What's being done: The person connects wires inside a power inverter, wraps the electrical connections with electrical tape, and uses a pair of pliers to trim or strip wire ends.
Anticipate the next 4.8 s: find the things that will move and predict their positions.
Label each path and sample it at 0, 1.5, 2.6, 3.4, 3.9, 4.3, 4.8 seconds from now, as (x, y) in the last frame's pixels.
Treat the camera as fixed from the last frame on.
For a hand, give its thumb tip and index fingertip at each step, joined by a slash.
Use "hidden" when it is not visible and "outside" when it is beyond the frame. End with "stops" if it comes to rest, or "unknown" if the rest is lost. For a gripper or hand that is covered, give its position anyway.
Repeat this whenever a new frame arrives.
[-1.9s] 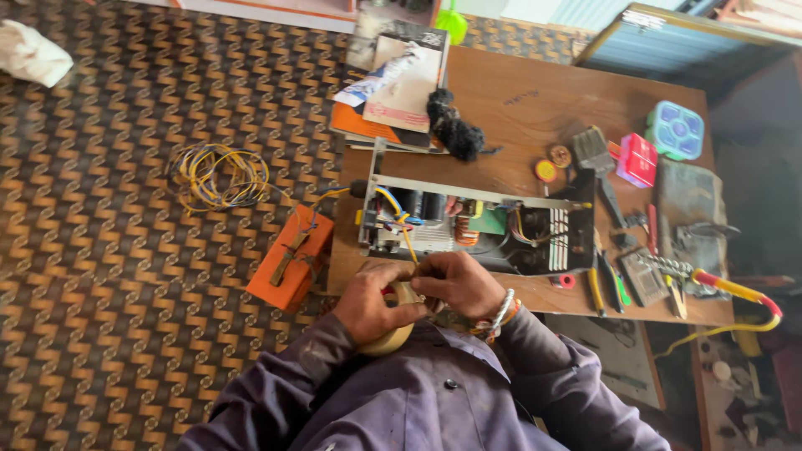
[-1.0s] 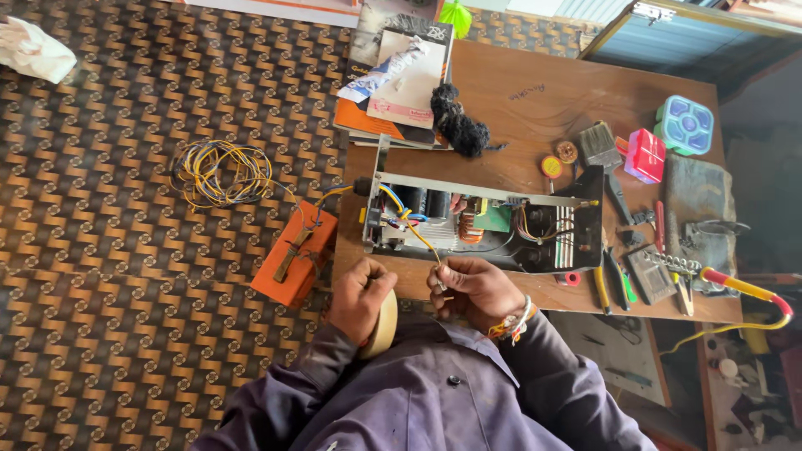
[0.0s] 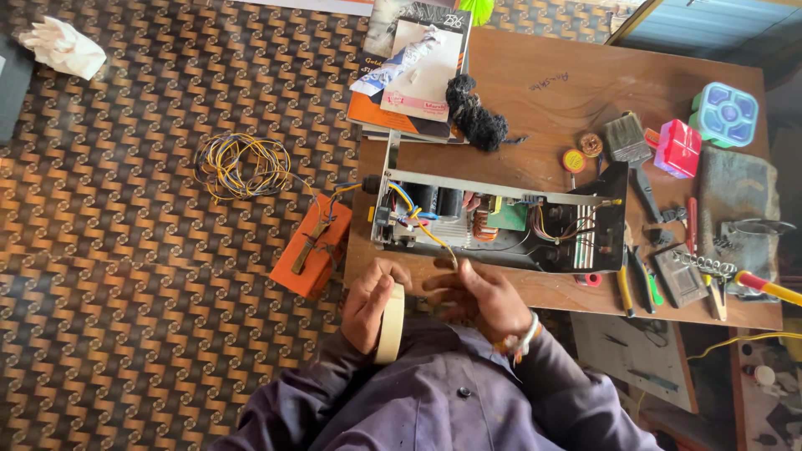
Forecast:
roll of cream masking tape: (390, 323) (493, 321) (519, 285) (530, 292) (546, 285) (595, 251) (597, 207)
left hand: (389, 277)/(402, 282) (429, 282)/(435, 286) (436, 261)/(420, 233) (415, 242)/(406, 236) (381, 215)/(384, 225) (382, 221)/(387, 234) (385, 225)/(389, 234)
right hand: (464, 268)/(439, 273) (500, 367)/(498, 340) (527, 332)/(521, 309) (541, 333)/(534, 306) (561, 323)/(550, 296) (622, 290)/(592, 265) (588, 247)/(586, 215)

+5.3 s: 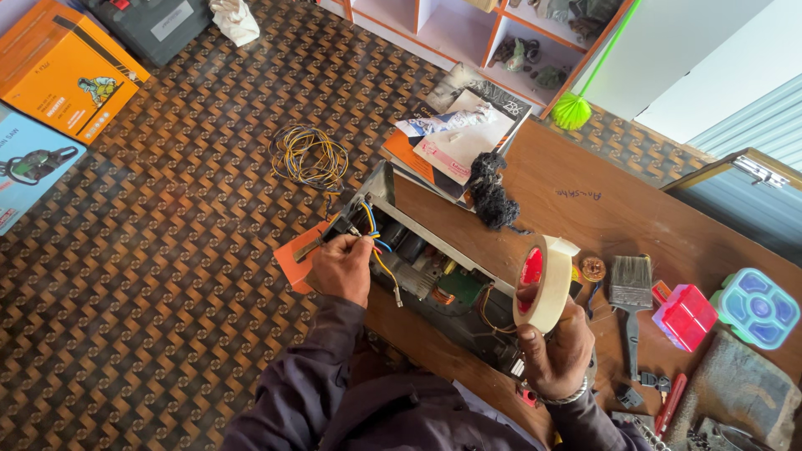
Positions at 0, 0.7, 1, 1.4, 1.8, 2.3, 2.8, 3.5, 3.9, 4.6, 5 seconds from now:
roll of cream masking tape: (543, 284) (542, 279) (514, 230) (468, 196) (458, 209) stops
open metal power inverter: (435, 278) (435, 278) (435, 278) (435, 278) (436, 281) (451, 287) (457, 291) (467, 312) (473, 304) (472, 295) (472, 295)
left hand: (367, 236)/(369, 249) (366, 252)/(365, 252) (347, 253)/(344, 242) (348, 249)/(348, 223) (354, 267)/(371, 202) (358, 271)/(374, 230) (352, 266)/(373, 230) (388, 288)/(407, 264) (379, 244)/(406, 231) (352, 316)/(375, 325) (393, 328)/(402, 328)
right hand: (523, 325)/(538, 298) (523, 318)/(541, 296) (507, 263)/(523, 243) (460, 221)/(469, 201) (374, 266)/(376, 246) (361, 266)/(364, 257) (397, 285)/(401, 276) (411, 299)/(413, 293) (437, 311)/(441, 301) (406, 351)/(411, 348) (429, 341)/(433, 308)

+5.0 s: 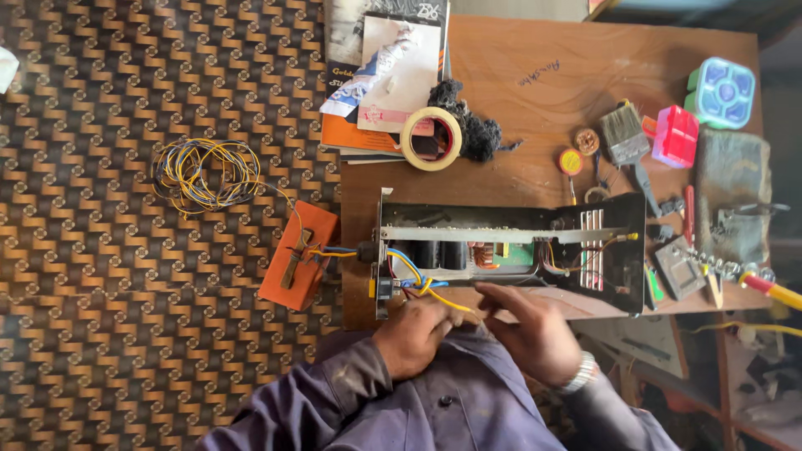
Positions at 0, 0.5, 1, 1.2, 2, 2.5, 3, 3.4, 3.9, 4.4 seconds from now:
roll of cream masking tape: (431, 138) (421, 138) (470, 86) (628, 218) (504, 345) (479, 341) (469, 344) stops
left hand: (453, 325)/(459, 316) (432, 315)/(434, 311) (438, 308)/(443, 300) (451, 316)/(468, 304) (465, 314)/(467, 288) (462, 315)/(466, 301) (458, 312)/(457, 308) (461, 309)/(467, 306) stops
right hand: (496, 322)/(484, 289) (435, 165)/(427, 152) (485, 141)/(488, 114) (623, 281)/(623, 258) (514, 378)/(514, 363) (487, 378)/(488, 359) (475, 381)/(479, 363) (472, 381)/(473, 369) stops

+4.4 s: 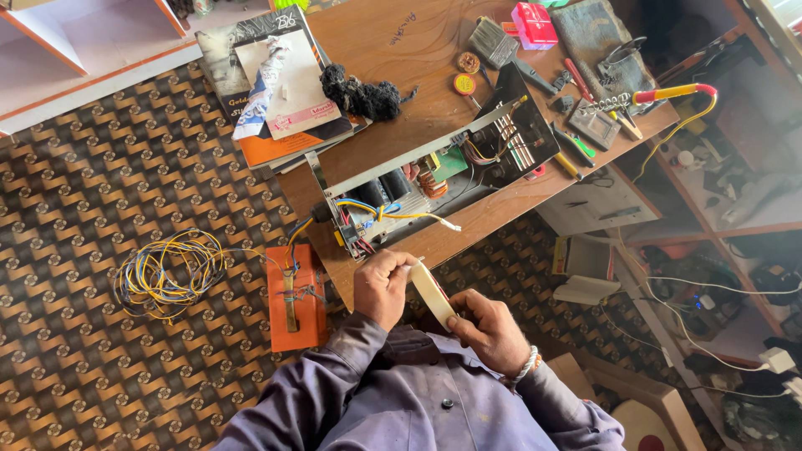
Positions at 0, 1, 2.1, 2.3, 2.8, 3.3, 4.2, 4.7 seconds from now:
roll of cream masking tape: (434, 294) (429, 266) (410, 262) (411, 271) (408, 292) (432, 295) (419, 236) (411, 297)
left hand: (408, 263)/(413, 261) (402, 277)/(408, 265) (410, 269)/(407, 258) (402, 279)/(411, 269) (405, 275)/(405, 265) (404, 273)/(410, 266) (415, 266)/(405, 251) (408, 264)/(404, 261)
right hand: (450, 319)/(448, 312) (455, 239)/(437, 247) (422, 274)/(428, 274) (422, 280)/(430, 274) (424, 284)/(418, 265) (427, 282)/(415, 274) (428, 271)/(429, 268) (422, 274)/(420, 261)

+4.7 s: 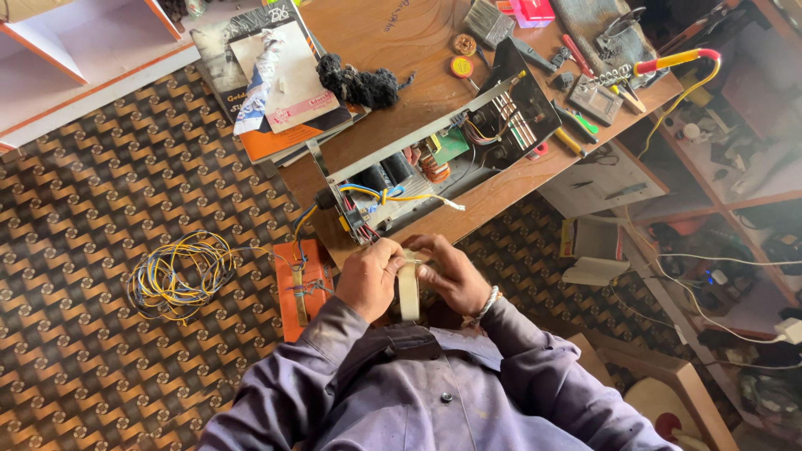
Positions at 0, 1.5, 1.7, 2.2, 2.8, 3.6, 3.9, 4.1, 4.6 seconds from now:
roll of cream masking tape: (409, 291) (412, 217) (415, 221) (422, 264) (419, 294) (468, 331) (466, 322) (462, 318) (438, 267)
left hand: (404, 258)/(400, 255) (409, 261)/(405, 257) (410, 260)/(404, 257) (410, 261)/(409, 243) (411, 255)/(409, 252) (406, 231)/(411, 233) (406, 251)/(407, 232) (399, 249)/(403, 231) (400, 236)/(404, 227)
right hand: (417, 268)/(415, 254) (426, 251)/(424, 224) (423, 257)/(414, 239) (422, 290)/(427, 278) (404, 300)/(405, 251) (453, 359)/(442, 307) (451, 332)/(450, 274) (447, 325)/(448, 271) (432, 288)/(424, 238)

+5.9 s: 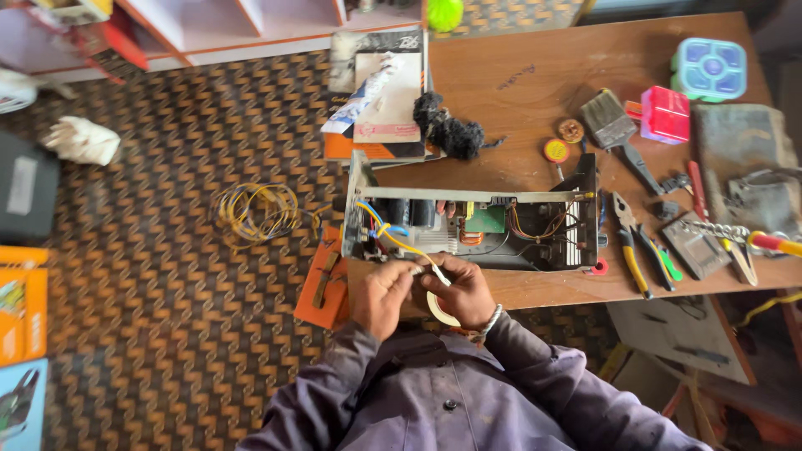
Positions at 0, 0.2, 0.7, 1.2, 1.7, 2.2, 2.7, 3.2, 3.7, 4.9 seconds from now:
left hand: (410, 272)/(417, 270) (406, 276)/(413, 274) (391, 285)/(392, 267) (364, 301)/(364, 275) (381, 307)/(381, 254) (378, 305)/(370, 252) (361, 283)/(362, 256) (351, 239)/(352, 210) stops
right hand: (424, 280)/(417, 267) (417, 287)/(412, 273) (400, 292)/(396, 283) (408, 279)/(409, 278) (397, 286)/(397, 285) (398, 273)/(394, 265) (373, 282)/(380, 269) (368, 238)/(370, 230) (366, 238)/(370, 228) (378, 254)/(391, 221)

